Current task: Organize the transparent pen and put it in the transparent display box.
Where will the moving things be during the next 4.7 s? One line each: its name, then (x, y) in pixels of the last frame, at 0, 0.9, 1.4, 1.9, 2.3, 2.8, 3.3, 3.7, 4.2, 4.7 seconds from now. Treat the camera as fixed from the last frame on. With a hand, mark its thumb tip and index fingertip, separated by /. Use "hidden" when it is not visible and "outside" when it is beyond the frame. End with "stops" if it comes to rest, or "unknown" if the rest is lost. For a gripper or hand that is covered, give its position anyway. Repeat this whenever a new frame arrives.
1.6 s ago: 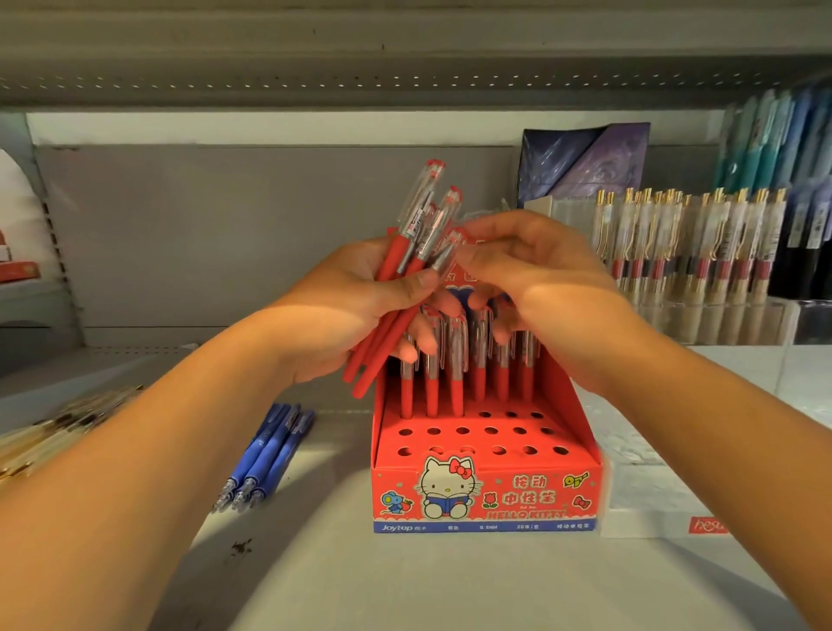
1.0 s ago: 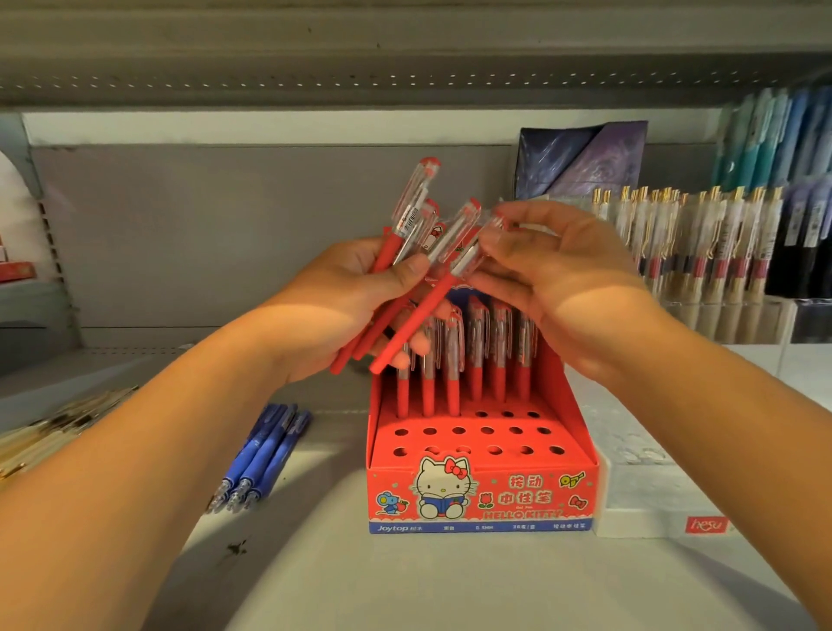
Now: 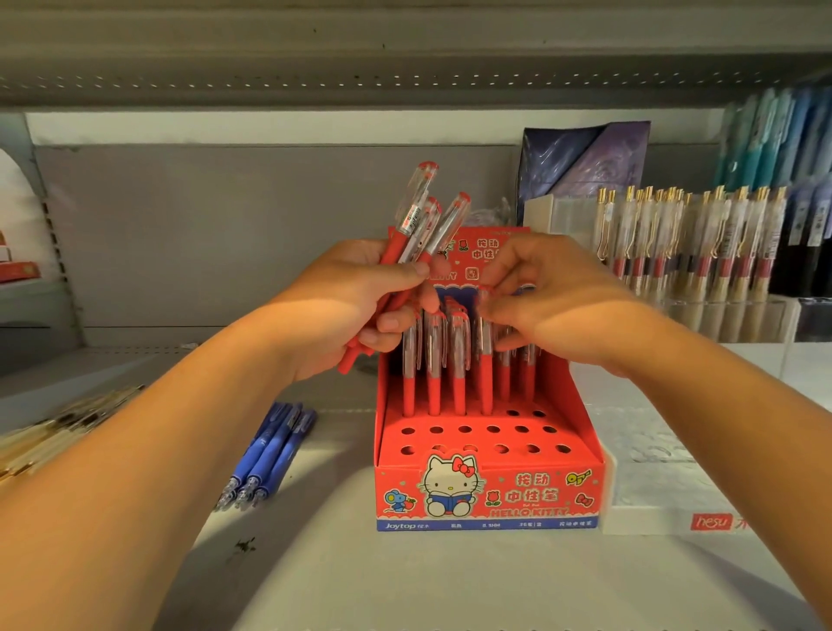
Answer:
red pen with clear cap: (416, 269) (500, 285) (512, 327) (509, 358) stops
red pen with clear cap: (394, 278) (403, 278) (410, 282) (423, 293) (430, 301) (490, 311) (534, 331) (541, 332) (539, 351) (541, 359)
red pen with clear cap: (394, 247) (404, 243) (408, 247) (418, 262) (425, 270) (419, 265) (424, 281) (422, 262) (427, 269) (437, 291)
left hand: (423, 273)/(444, 277) (439, 260)/(459, 275) (421, 269)/(436, 285) (441, 277)/(462, 286) (450, 287)/(469, 297) (444, 280)/(464, 293) (425, 268)/(433, 280) (424, 243)/(434, 257) (430, 251)/(439, 263) (448, 283)/(441, 278)
right hand: (477, 306)/(481, 290) (525, 213)/(525, 195) (515, 265)/(502, 249) (498, 301)/(499, 287) (488, 274)/(488, 266) (500, 227)/(497, 218) (517, 257)/(520, 250) (528, 258)/(537, 249) (533, 289)/(531, 281) (548, 294)/(533, 305)

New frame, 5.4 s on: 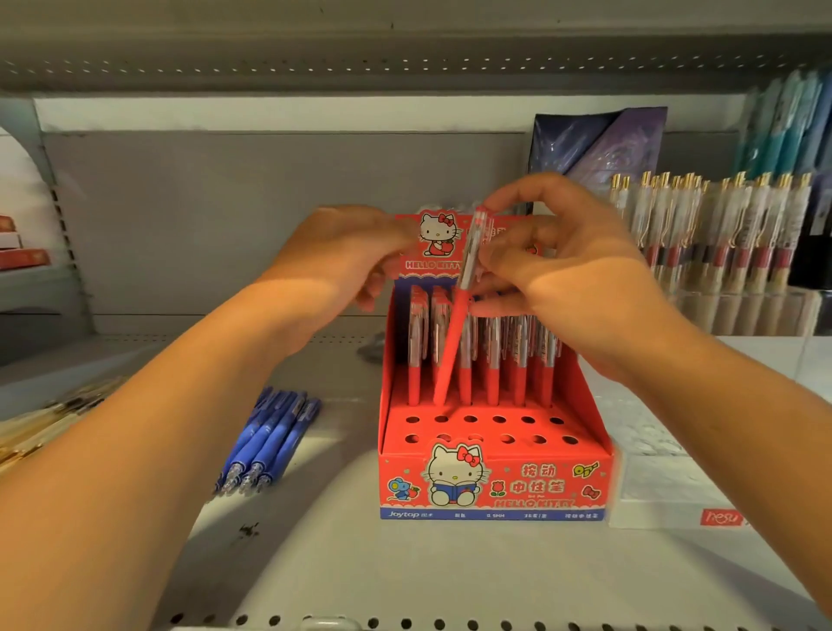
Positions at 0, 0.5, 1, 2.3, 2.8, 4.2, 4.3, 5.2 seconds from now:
red pen with clear cap: (460, 304) (433, 329) (416, 356) hidden hidden hidden hidden hidden
bunch of transparent gold-trimmed pens: (33, 427) (33, 427) (33, 427) (33, 427) outside outside outside outside
left hand: (418, 240)/(410, 262) (385, 360)/(408, 350) (391, 361)/(414, 352) (33, 382)/(64, 365) (82, 408)/(53, 433) (75, 430)/(33, 426) (71, 433)/(26, 433) (43, 425)/(62, 425)
right hand: (483, 254)/(480, 213) (456, 279)/(452, 246) (434, 325)/(416, 302) (101, 359)/(145, 337) (69, 404)/(111, 380) (81, 408)/(84, 390) (88, 402)/(91, 385) (116, 349)/(106, 345)

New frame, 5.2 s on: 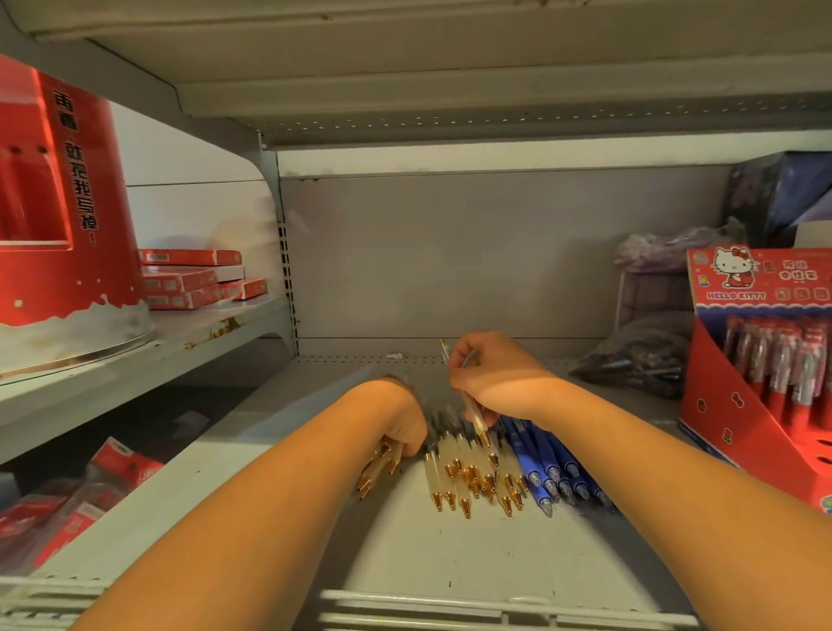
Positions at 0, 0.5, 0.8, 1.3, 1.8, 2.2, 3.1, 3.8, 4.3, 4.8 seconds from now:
bunch of transparent gold-trimmed pens: (387, 445) (380, 416) (402, 373) (527, 337) outside outside outside outside outside outside
transparent gold-trimmed pen: (469, 401) (477, 392) (484, 363) (631, 345) outside outside outside outside outside outside
left hand: (398, 443)/(393, 443) (407, 420)/(399, 415) (430, 374)/(414, 347) (577, 346)/(544, 294) outside outside outside outside outside outside
right hand: (453, 375)/(449, 371) (465, 372)/(459, 368) (474, 348)/(474, 328) (632, 318)/(625, 288) outside outside outside outside outside outside

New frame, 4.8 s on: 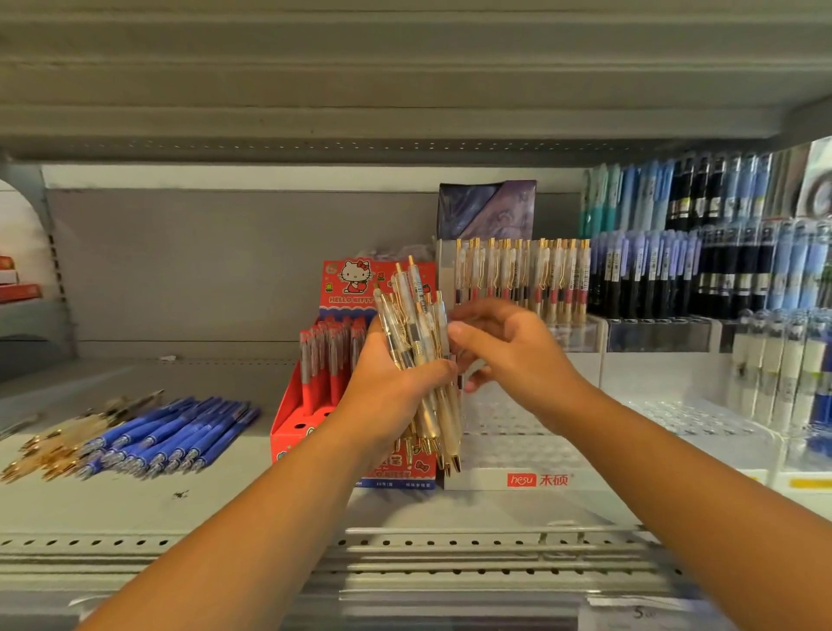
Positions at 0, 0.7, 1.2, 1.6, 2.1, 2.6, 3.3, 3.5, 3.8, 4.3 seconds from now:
transparent gold-trimmed pen: (447, 351) (494, 340) (477, 361) (477, 372) (473, 378) stops
transparent gold-trimmed pen: hidden hidden hidden hidden (444, 356) (459, 372) (498, 347) (485, 359) (486, 373) (489, 381)
right hand: (447, 326)/(448, 313) (482, 306)/(504, 274) (463, 342)/(479, 324) (484, 353)/(477, 339) (450, 330)/(448, 310) (455, 343)/(459, 321) (508, 308)/(512, 287) (487, 319)/(495, 304) (489, 348)/(491, 334) (486, 325)/(499, 310)

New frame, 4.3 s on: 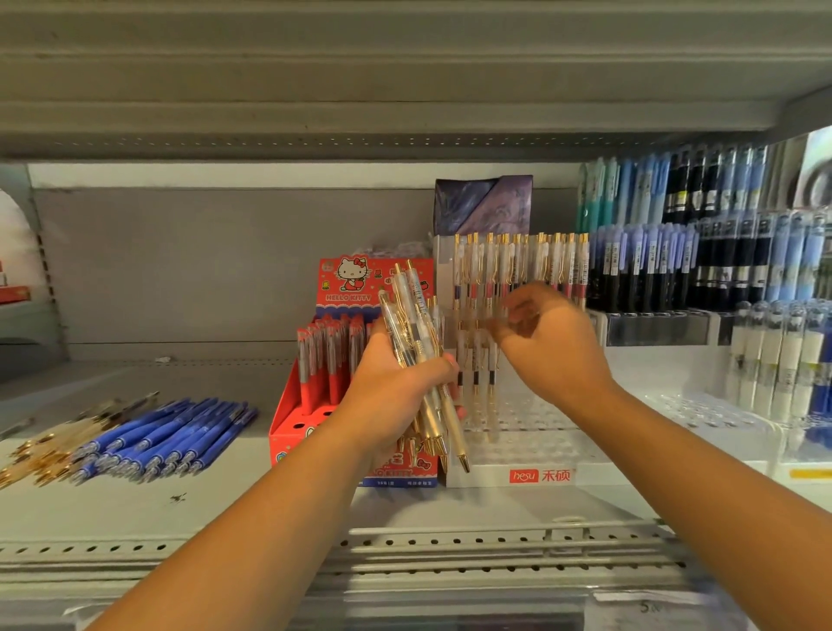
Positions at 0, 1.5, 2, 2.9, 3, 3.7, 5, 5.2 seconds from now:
bunch of transparent gold-trimmed pens: (421, 364) (415, 363) (416, 361) (420, 363) (420, 362) (424, 367) (461, 355) (471, 362)
transparent gold-trimmed pen: hidden (525, 323) (518, 336) (509, 369) (510, 369) (515, 375) stops
transparent gold-trimmed pen: hidden hidden hidden (438, 305) (438, 304) (442, 306) (484, 308) (499, 305)
left hand: (458, 362)/(434, 325) (446, 356)/(428, 318) (451, 356)/(429, 320) (459, 359)/(440, 318) (459, 358)/(441, 319) (461, 366)/(446, 322) (494, 354)/(463, 302) (507, 358)/(474, 307)
right hand: (486, 321)/(499, 305) (531, 280)/(536, 267) (531, 308)/(527, 285) (516, 349)/(514, 338) (509, 343)/(513, 327) (450, 337)/(450, 321) (560, 301)/(561, 280) (552, 311)/(541, 286)

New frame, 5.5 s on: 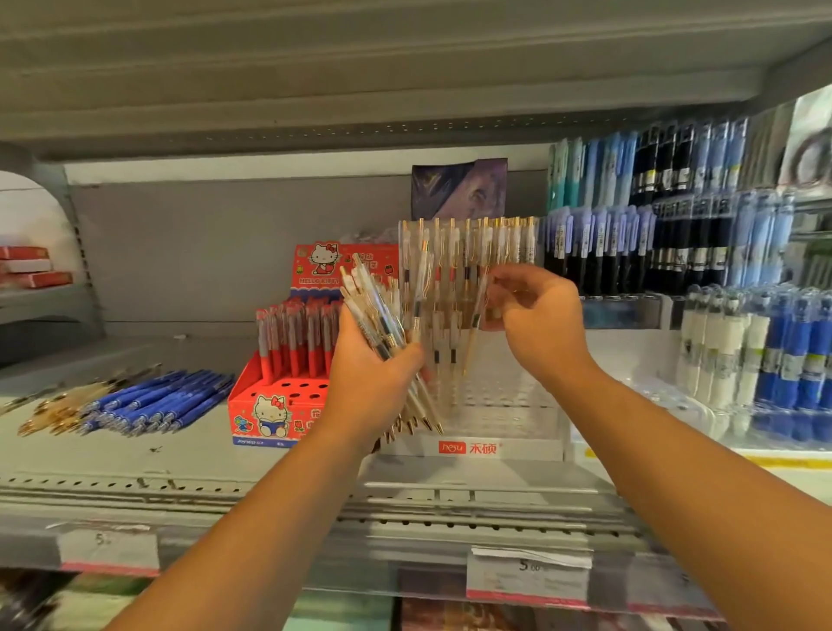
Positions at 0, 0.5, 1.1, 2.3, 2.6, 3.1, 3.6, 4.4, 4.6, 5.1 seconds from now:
bunch of transparent gold-trimmed pens: (386, 343) (386, 347) (404, 357) (400, 359) (397, 358) (400, 356) (409, 361) (397, 353) (404, 355) (410, 364)
transparent gold-trimmed pen: (476, 323) (469, 351) stops
transparent gold-trimmed pen: (419, 297) (426, 305) (447, 319) (491, 327) (485, 346) stops
transparent gold-trimmed pen: hidden hidden hidden hidden hidden hidden (430, 351) (480, 320) (514, 309) (510, 321)
left hand: (421, 343)/(391, 294) (424, 342)/(394, 296) (446, 364)/(428, 306) (438, 348)/(408, 296) (436, 346)/(403, 292) (436, 349)/(411, 301) (445, 357)/(431, 303) (434, 351)/(416, 304) (440, 350)/(414, 298) (446, 357)/(423, 309)
right hand: (497, 292)/(485, 272) (475, 321)/(465, 307) (446, 305)/(461, 277) (500, 313)/(496, 278) (504, 336)/(490, 309) (489, 335)/(483, 318) (432, 329)/(431, 298) (498, 291)/(504, 266) (531, 276)/(538, 252) (517, 293)/(519, 270)

